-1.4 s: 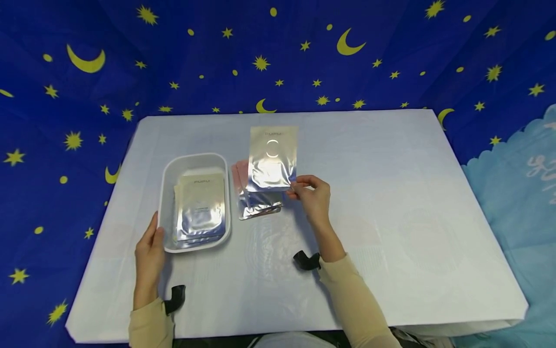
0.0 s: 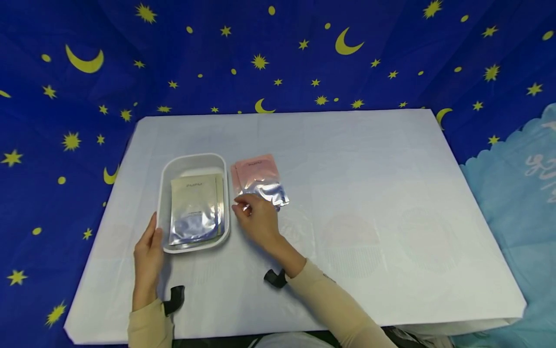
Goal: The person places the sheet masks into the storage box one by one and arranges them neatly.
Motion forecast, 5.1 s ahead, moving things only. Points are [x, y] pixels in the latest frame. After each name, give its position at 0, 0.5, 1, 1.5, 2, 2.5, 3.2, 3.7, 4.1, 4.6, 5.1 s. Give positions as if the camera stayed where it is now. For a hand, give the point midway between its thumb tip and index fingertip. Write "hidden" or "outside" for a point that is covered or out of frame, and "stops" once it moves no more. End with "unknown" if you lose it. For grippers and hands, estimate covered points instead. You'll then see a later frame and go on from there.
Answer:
pink and blue sheet mask packet: [261, 182] [261, 182] [259, 182] [262, 181] [262, 182] [258, 162] [204, 193] [194, 209] stops
right hand: [233, 203] [274, 186] [275, 200] [278, 201] [285, 193] [277, 182] [223, 206] [211, 210] [258, 180] [268, 200] [270, 204]

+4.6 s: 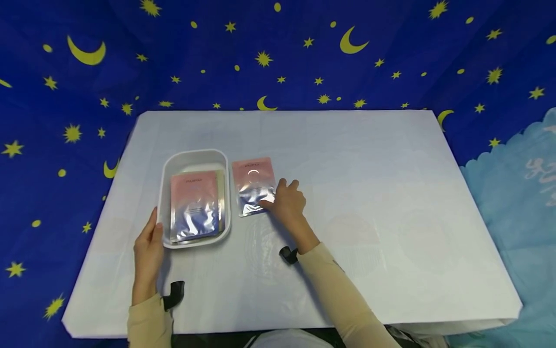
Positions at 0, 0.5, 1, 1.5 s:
pink and blue sheet mask packet: [255, 186] [257, 188] [264, 185] [254, 167]
right hand: [269, 198] [271, 202] [276, 196] [265, 186]

